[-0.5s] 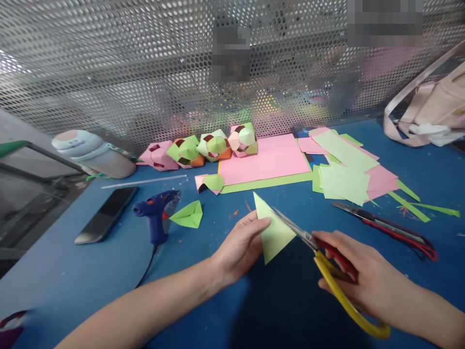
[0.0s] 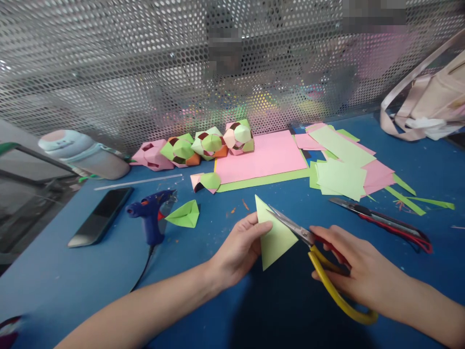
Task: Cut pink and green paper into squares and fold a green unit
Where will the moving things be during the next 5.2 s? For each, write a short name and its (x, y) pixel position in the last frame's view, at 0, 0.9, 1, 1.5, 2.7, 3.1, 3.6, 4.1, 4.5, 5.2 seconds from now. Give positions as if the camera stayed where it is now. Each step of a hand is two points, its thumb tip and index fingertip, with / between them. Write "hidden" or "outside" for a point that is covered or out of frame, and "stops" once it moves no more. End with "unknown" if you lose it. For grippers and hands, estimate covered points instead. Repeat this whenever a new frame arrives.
light green folded paper square: (275, 236) (277, 241) (277, 242) (280, 248) (270, 230) (279, 240) (277, 243) (278, 238) (283, 231) (276, 223)
scissors with red and yellow handles: (320, 252) (320, 255) (320, 254) (319, 255) (391, 190) (394, 194) stops
left hand: (275, 222)/(279, 220) (280, 225)/(281, 226) (279, 226)/(281, 226) (282, 231)/(288, 230) (274, 217)/(272, 204) (282, 232)/(277, 214) (282, 234)/(279, 217) (281, 234)/(282, 208) (283, 253)/(278, 206) (270, 214)/(273, 204)
right hand: (314, 270)/(308, 232) (312, 268)/(304, 238) (311, 269)/(304, 238) (311, 270)/(302, 237) (394, 198)/(394, 186) (299, 216)/(296, 212) (311, 202)/(315, 212) (287, 225)/(287, 232) (292, 217)/(296, 223) (289, 215)/(291, 214)

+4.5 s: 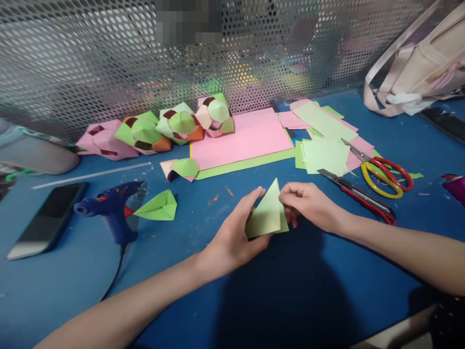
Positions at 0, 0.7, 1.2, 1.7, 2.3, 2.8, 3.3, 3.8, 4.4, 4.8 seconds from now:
light green folded paper square: (270, 213) (262, 207) (263, 208) (269, 214) (267, 215) (265, 210) (267, 216) (261, 193) (263, 195) (263, 196)
left hand: (270, 235)/(263, 189) (254, 198)/(257, 188) (263, 204)/(260, 198) (263, 207)/(262, 202) (264, 204)/(260, 205) (260, 203)/(260, 202) (234, 190)/(256, 188) (257, 192)/(258, 175) (264, 195)/(263, 178) (263, 196)/(262, 182)
right hand: (278, 199)/(282, 205) (275, 198)/(277, 197) (274, 204)/(277, 204) (276, 200)/(274, 201) (276, 202)/(276, 210) (277, 201)/(274, 205) (279, 199)/(265, 184) (271, 183)/(271, 170) (271, 185)/(270, 177) (271, 183)/(274, 182)

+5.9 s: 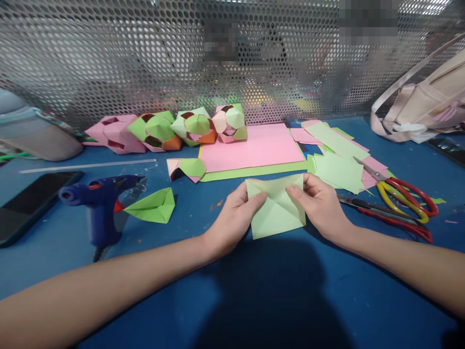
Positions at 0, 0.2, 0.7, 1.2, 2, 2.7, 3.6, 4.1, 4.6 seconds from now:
light green folded paper square: (276, 206) (273, 203) (273, 203) (276, 206) (270, 197) (264, 209) (258, 214) (264, 182) (276, 189)
left hand: (268, 192)/(270, 187) (269, 190)/(269, 183) (273, 197)/(272, 184) (273, 196)/(270, 189) (270, 192)/(268, 178) (255, 198)/(270, 186) (249, 211)/(264, 201) (250, 183)/(249, 188) (266, 198)/(260, 188)
right hand: (287, 186)/(291, 191) (282, 197)/(283, 191) (282, 199)/(278, 190) (285, 192)/(285, 190) (282, 199)/(281, 187) (281, 216)/(263, 200) (281, 219)/(278, 223) (289, 195)/(293, 163) (290, 191)/(287, 187)

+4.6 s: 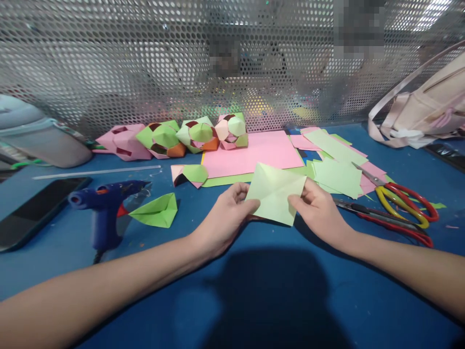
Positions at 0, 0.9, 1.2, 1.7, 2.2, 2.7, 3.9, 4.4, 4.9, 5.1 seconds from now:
light green folded paper square: (275, 194) (272, 222) (271, 223) (272, 224) (273, 210) (272, 209) (277, 213) (277, 219) (276, 226) (275, 225)
left hand: (266, 203)/(260, 193) (251, 212)/(264, 212) (256, 211)/(268, 211) (259, 212)/(265, 214) (259, 203)/(255, 208) (266, 202)/(265, 195) (268, 213)/(268, 204) (267, 212)/(275, 204) (270, 214)/(276, 217) (275, 212)/(278, 215)
right hand: (289, 196)/(286, 192) (290, 210)/(270, 196) (287, 212)/(269, 203) (287, 210)/(275, 205) (290, 195)/(292, 174) (285, 201)/(286, 186) (284, 201)/(285, 189) (284, 203)/(281, 201) (282, 208)/(279, 212) (281, 208)/(279, 212)

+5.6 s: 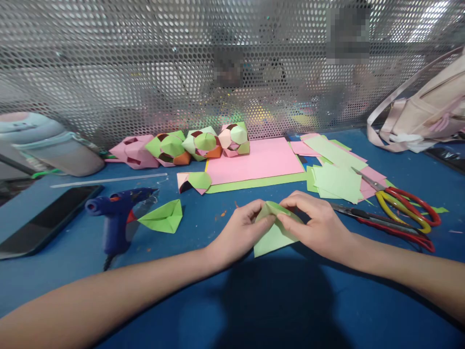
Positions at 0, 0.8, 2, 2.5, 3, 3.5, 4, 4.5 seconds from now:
light green folded paper square: (273, 231) (272, 231) (275, 236) (274, 239) (275, 241) (277, 240) (279, 238) (279, 237)
left hand: (276, 215)/(275, 221) (272, 213)/(266, 220) (267, 224)/(275, 222) (276, 229)/(275, 221) (275, 227)/(276, 218) stops
right hand: (282, 214)/(282, 216) (283, 215)/(274, 218) (288, 221)/(274, 224) (290, 228)/(273, 228) (281, 227)/(274, 221) (281, 223)/(282, 227) (282, 221)/(284, 225) (284, 222)/(284, 226)

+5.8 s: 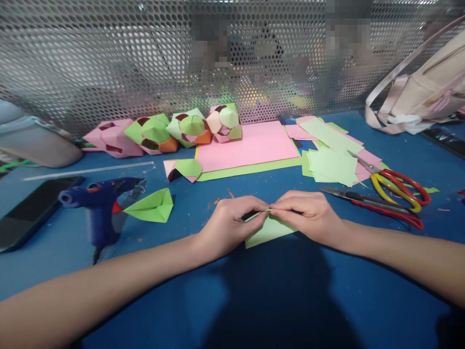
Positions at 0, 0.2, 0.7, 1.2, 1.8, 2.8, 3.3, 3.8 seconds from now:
light green folded paper square: (269, 228) (268, 227) (265, 212) (273, 217) (270, 219) (271, 216) (272, 223) (271, 224)
left hand: (266, 213)/(273, 216) (263, 213)/(270, 216) (259, 200)/(260, 197) (264, 205)/(260, 208) (266, 206)/(262, 205) (267, 203)/(260, 208) (268, 208)/(264, 208) (266, 208)/(263, 208)
right hand: (274, 214)/(269, 215) (276, 210)/(272, 217) (278, 202)/(276, 203) (277, 196)/(278, 196) (280, 210)/(275, 211) (276, 189)/(274, 201) (272, 203)/(270, 206) (268, 210)/(267, 207)

